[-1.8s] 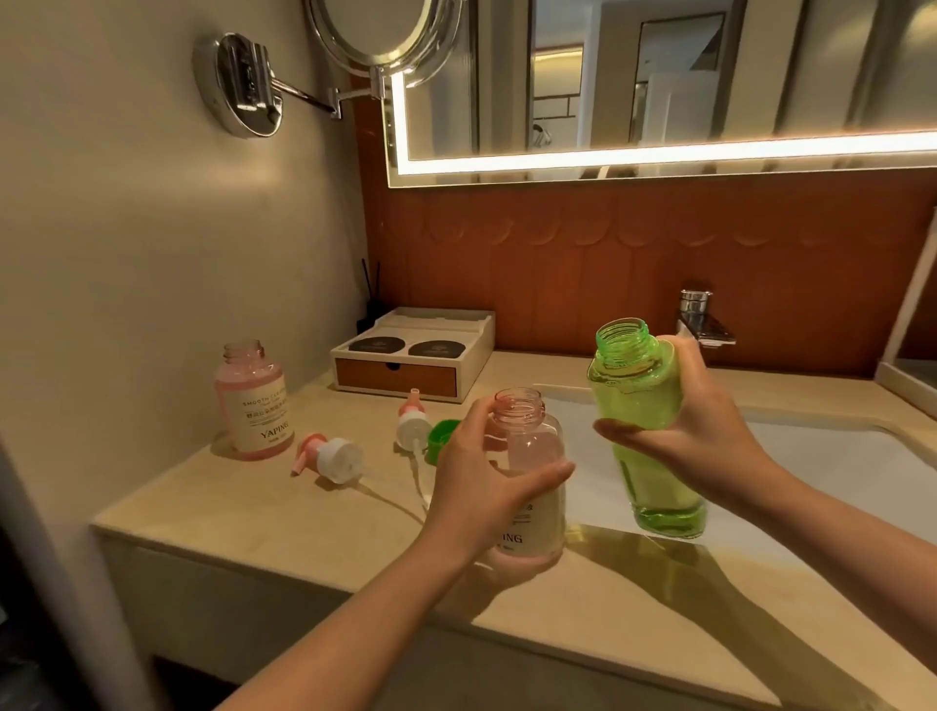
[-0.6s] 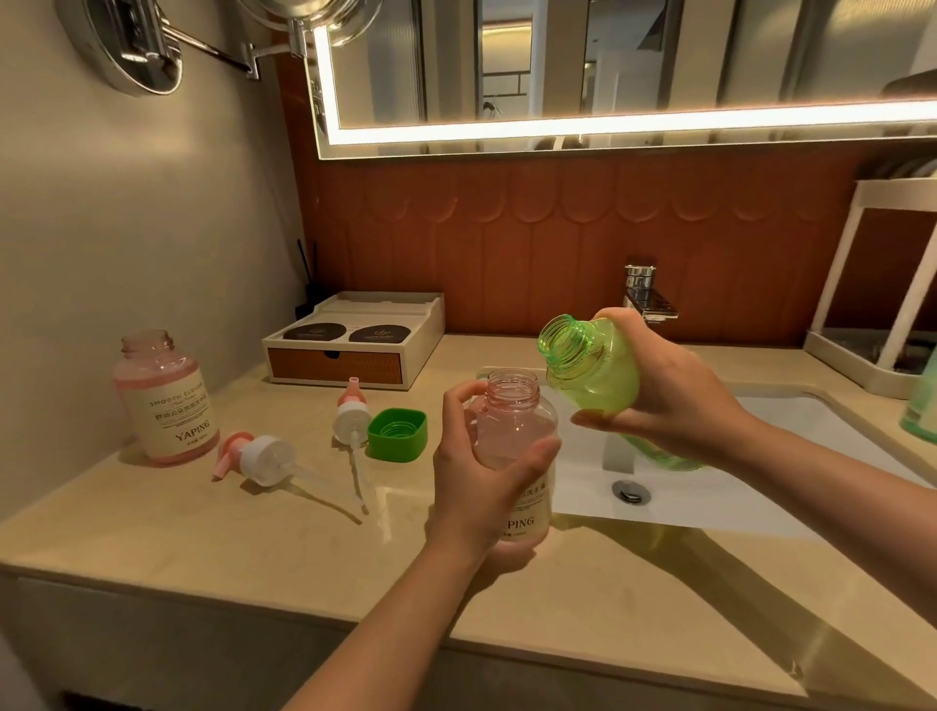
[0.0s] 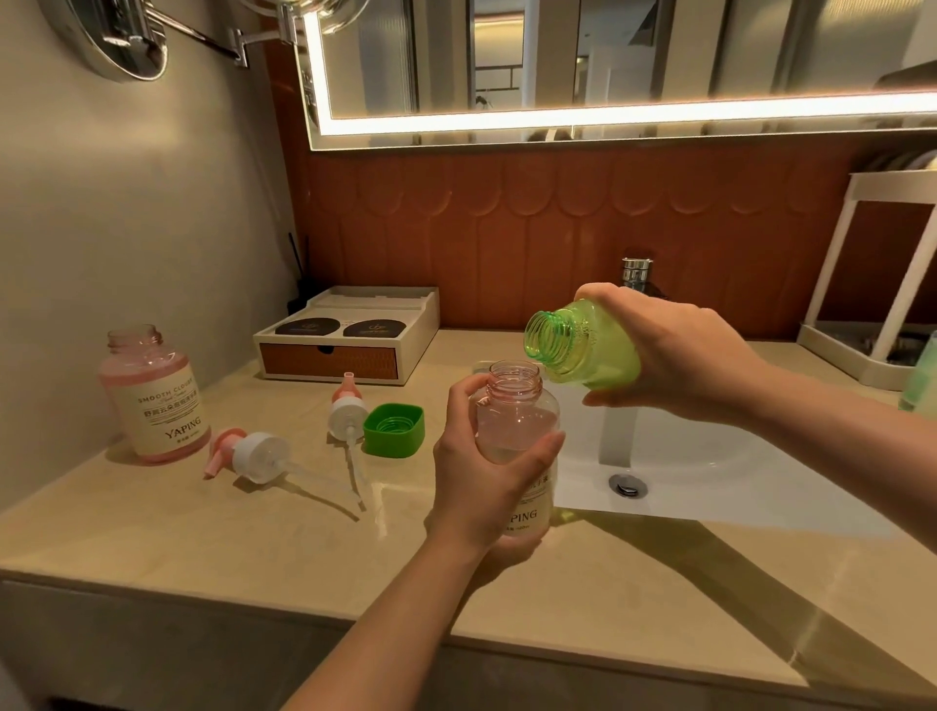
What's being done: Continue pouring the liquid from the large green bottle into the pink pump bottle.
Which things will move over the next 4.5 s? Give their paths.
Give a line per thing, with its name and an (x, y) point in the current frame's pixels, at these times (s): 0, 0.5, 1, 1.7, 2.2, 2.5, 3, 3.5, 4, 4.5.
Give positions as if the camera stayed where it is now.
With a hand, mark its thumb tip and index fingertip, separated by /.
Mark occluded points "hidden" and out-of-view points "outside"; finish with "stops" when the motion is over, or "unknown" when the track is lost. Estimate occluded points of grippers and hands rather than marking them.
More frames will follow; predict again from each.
large green bottle: (612, 352) (625, 343) (633, 338) (638, 336) (643, 333) (644, 333) (647, 333) (651, 331) stops
right hand: (581, 405)/(572, 290) (592, 400)/(564, 289) (596, 402)/(561, 293) (599, 395)/(564, 287) (601, 393)/(564, 285) (604, 399)/(565, 287) (601, 398)/(559, 286) (594, 390)/(547, 277) stops

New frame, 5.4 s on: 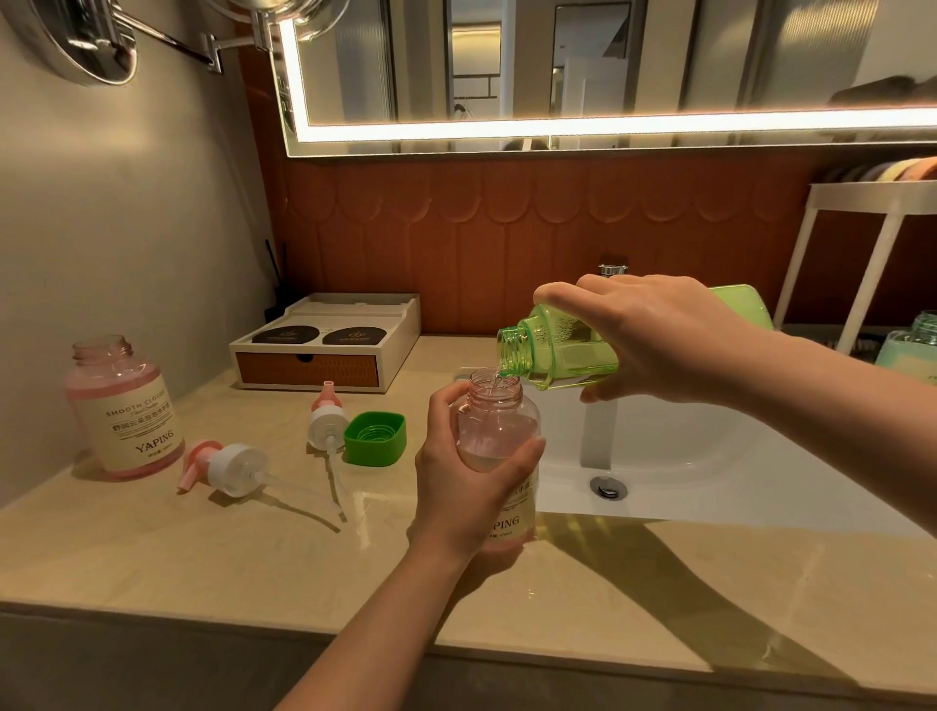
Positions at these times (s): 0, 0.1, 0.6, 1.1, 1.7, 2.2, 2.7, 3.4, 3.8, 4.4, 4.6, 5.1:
large green bottle: (630, 336) (629, 336) (630, 337) (631, 334) (635, 333) (638, 327) (641, 322) (644, 321) (644, 321) (648, 314) (648, 302) (639, 263)
right hand: (568, 392)/(523, 280) (568, 392)/(523, 280) (568, 393)/(522, 279) (570, 394)/(524, 281) (570, 399)/(522, 283) (570, 401)/(518, 279) (569, 394)/(512, 273) (570, 395)/(513, 276) (570, 394)/(512, 276) (566, 396)/(504, 272) (563, 388)/(492, 270) (555, 348)/(465, 278)

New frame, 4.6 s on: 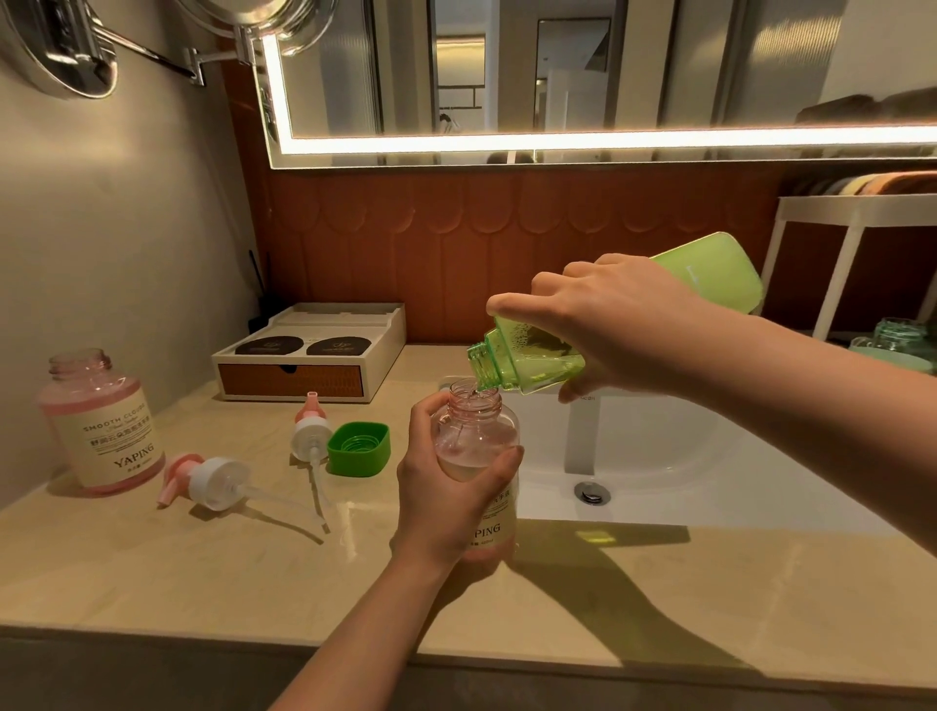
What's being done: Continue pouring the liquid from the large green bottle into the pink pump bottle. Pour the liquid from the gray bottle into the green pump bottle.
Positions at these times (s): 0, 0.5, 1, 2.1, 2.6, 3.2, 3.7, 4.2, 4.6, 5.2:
large green bottle: (618, 314) (607, 280) (565, 242) (508, 386) (401, 324) (363, 358) (361, 371) stops
pink pump bottle: (476, 472) (476, 472) (475, 474) (394, 405) (238, 370) (236, 403) (241, 400) (241, 400) (241, 400) hidden
left hand: (521, 453)/(463, 393) (528, 453)/(464, 391) (520, 429)/(472, 390) (435, 388)/(376, 328) (274, 331)/(215, 304) (271, 373)/(212, 343) (276, 343)/(201, 308) (542, 405)/(537, 389) (811, 429)/(801, 413) outside
right hand: (540, 397)/(469, 284) (531, 358)/(443, 292) (514, 323)/(418, 307) (444, 356)/(468, 309) (356, 281)/(397, 261) (326, 342)/(361, 304) (401, 338)/(424, 310) (636, 402)/(625, 396) (921, 440)/(892, 429) outside

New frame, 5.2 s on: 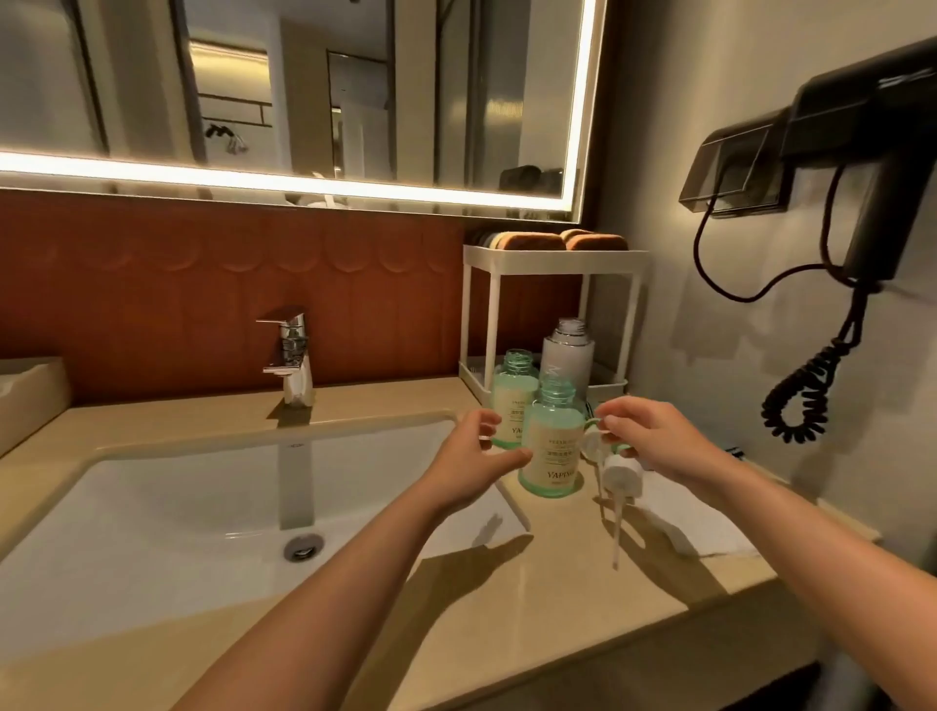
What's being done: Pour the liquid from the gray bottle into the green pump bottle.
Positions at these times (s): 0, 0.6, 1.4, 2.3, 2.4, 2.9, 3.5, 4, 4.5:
gray translucent bottle: (567, 361) (567, 361) (565, 393) (558, 425) (554, 434) (521, 468) (487, 456) (479, 434) (497, 418)
green pump bottle: (552, 440) (551, 442) (523, 440) (476, 453) (454, 484) (375, 550) stops
left hand: (532, 450)/(506, 415) (589, 435)/(542, 384) (560, 442)/(511, 386) (514, 443)/(465, 391) (496, 476)/(445, 418) (431, 547)/(358, 465) (423, 511)/(372, 468) stops
right hand: (603, 415)/(587, 410) (590, 382)/(565, 398) (538, 354)/(579, 322) (529, 382)/(567, 351) (523, 390)/(565, 354) (478, 425)/(524, 369) (421, 504)/(427, 402) (430, 486)/(413, 389) (434, 470)/(407, 384)

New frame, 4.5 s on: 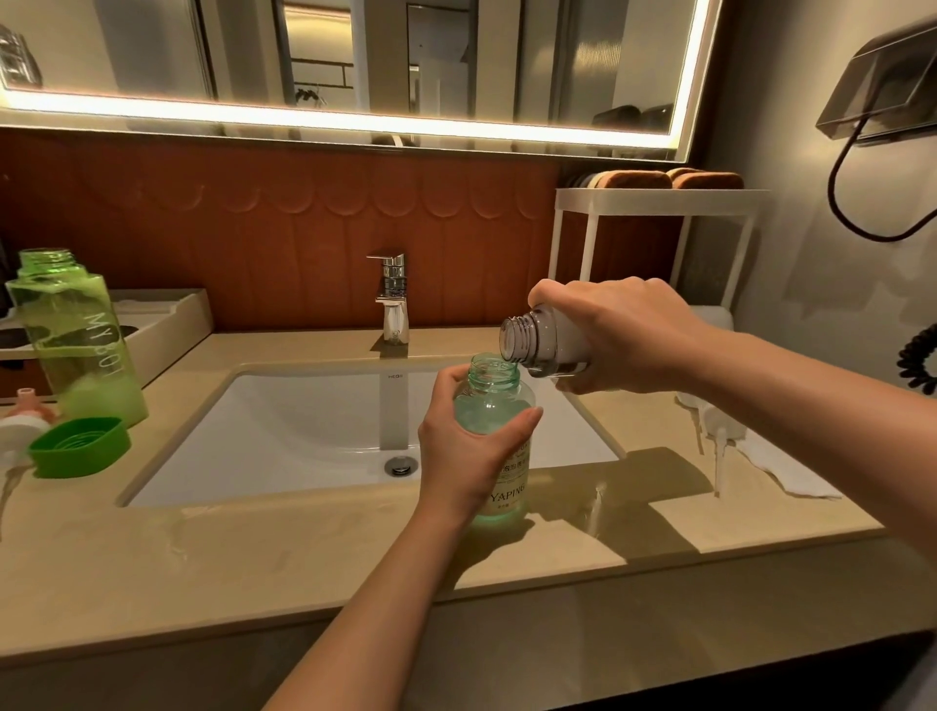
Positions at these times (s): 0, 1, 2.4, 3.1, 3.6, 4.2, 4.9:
left hand: (538, 411)/(492, 370) (538, 412)/(489, 370) (539, 410)/(490, 367) (547, 418)/(490, 371) (549, 426)/(494, 374) stops

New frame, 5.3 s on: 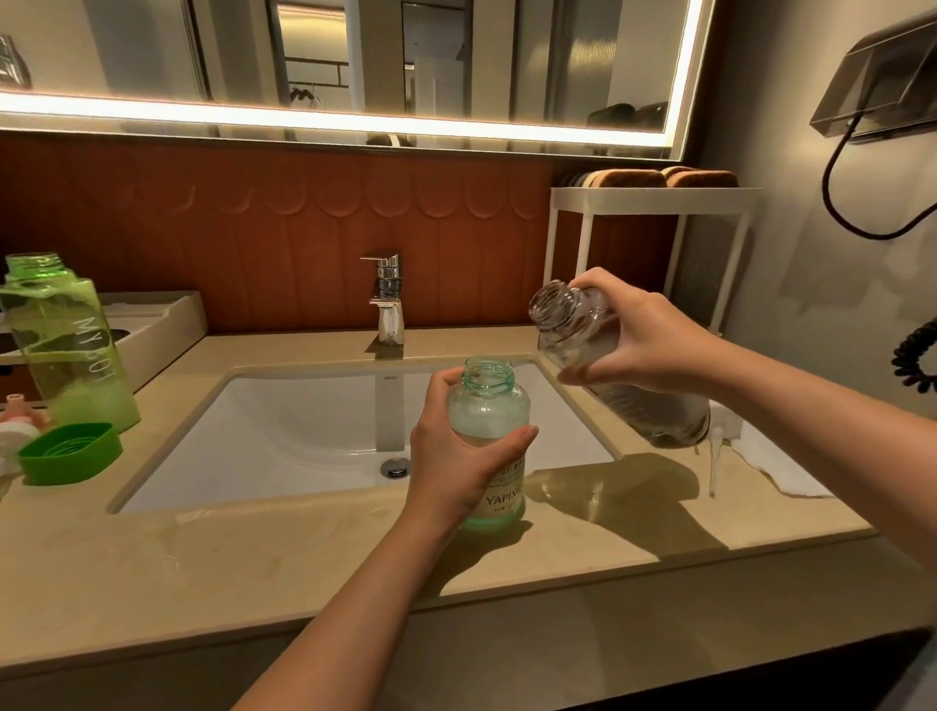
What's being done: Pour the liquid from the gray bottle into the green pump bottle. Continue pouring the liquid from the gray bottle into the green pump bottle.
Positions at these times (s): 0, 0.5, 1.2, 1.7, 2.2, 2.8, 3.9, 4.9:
gray translucent bottle: (622, 367) (714, 343) (769, 318) (771, 305) (770, 312) (755, 317) (648, 408) (643, 363)
green pump bottle: (489, 443) (593, 385) (686, 347) (694, 323) (694, 323) (694, 323) (694, 323) hidden
green pump bottle: (600, 387) (600, 387) (600, 387) (600, 387) (643, 316) (636, 299) (545, 450) (537, 457)
left hand: (536, 432)/(482, 374) (611, 385)/(565, 340) (691, 353)/(650, 316) (648, 303)/(617, 282) (637, 321)/(603, 300) (614, 317)/(598, 293) (583, 448)/(540, 384) (575, 439)/(522, 383)
right hand: (550, 379)/(552, 294) (684, 284)/(717, 246) (754, 254)/(789, 235) (751, 245)/(784, 225) (749, 253)/(781, 228) (734, 263)/(752, 231) (581, 404)/(595, 319) (581, 401)/(568, 295)

